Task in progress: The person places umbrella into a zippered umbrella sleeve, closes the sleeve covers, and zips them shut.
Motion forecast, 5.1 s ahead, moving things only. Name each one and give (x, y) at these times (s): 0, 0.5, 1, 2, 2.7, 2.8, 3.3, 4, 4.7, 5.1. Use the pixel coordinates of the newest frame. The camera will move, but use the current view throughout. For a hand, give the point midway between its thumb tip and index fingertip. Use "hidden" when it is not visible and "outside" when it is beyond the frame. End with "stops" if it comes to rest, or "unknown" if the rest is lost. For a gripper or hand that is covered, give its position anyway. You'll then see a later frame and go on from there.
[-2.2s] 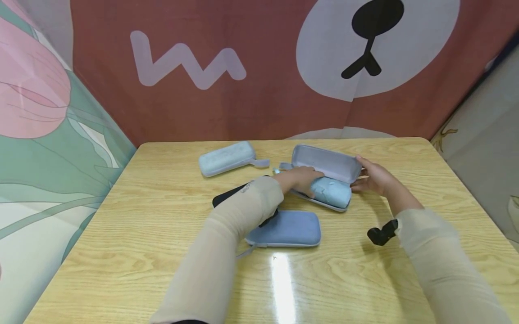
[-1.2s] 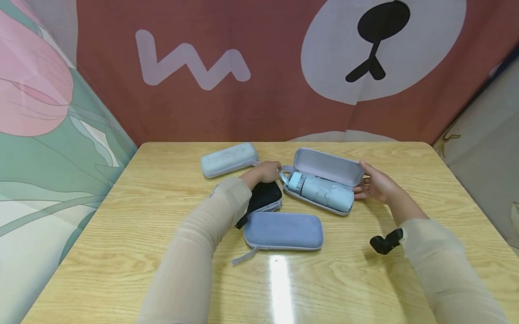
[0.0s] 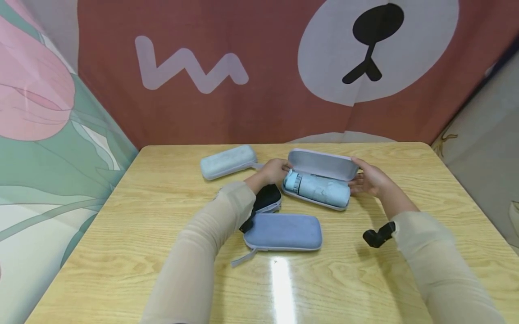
right hand: (355, 160) (352, 162) (353, 166) (345, 166) (342, 174) (342, 175) (344, 177) (344, 181) (343, 189) (341, 192)

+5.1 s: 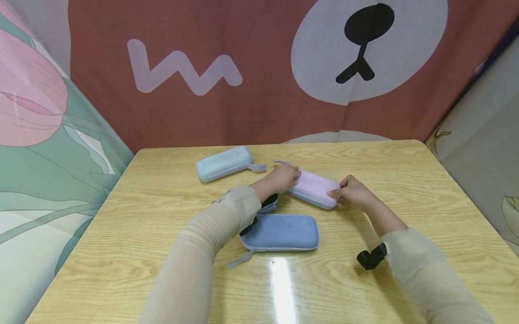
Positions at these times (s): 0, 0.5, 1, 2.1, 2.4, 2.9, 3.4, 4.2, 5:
pink zippered umbrella case: (311, 187) (311, 187) (310, 188) (311, 188) (311, 189) (313, 187) (311, 182) (309, 177) (307, 177)
right hand: (336, 191) (324, 175) (318, 174) (332, 183) (338, 189) (343, 184) (346, 190) (341, 194) (326, 192)

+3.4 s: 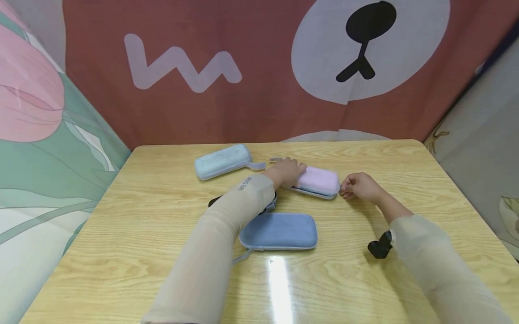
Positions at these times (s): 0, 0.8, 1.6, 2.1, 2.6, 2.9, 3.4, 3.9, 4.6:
pink zippered umbrella case: (310, 181) (308, 176) (306, 176) (307, 174) (310, 175) (309, 175) (306, 170) (305, 170) (298, 176)
left hand: (306, 177) (306, 175) (305, 176) (305, 178) (305, 185) (307, 184) (309, 181) (315, 184) (313, 185)
right hand: (345, 189) (340, 193) (325, 191) (330, 183) (330, 174) (327, 177) (322, 189) (325, 192) (334, 184)

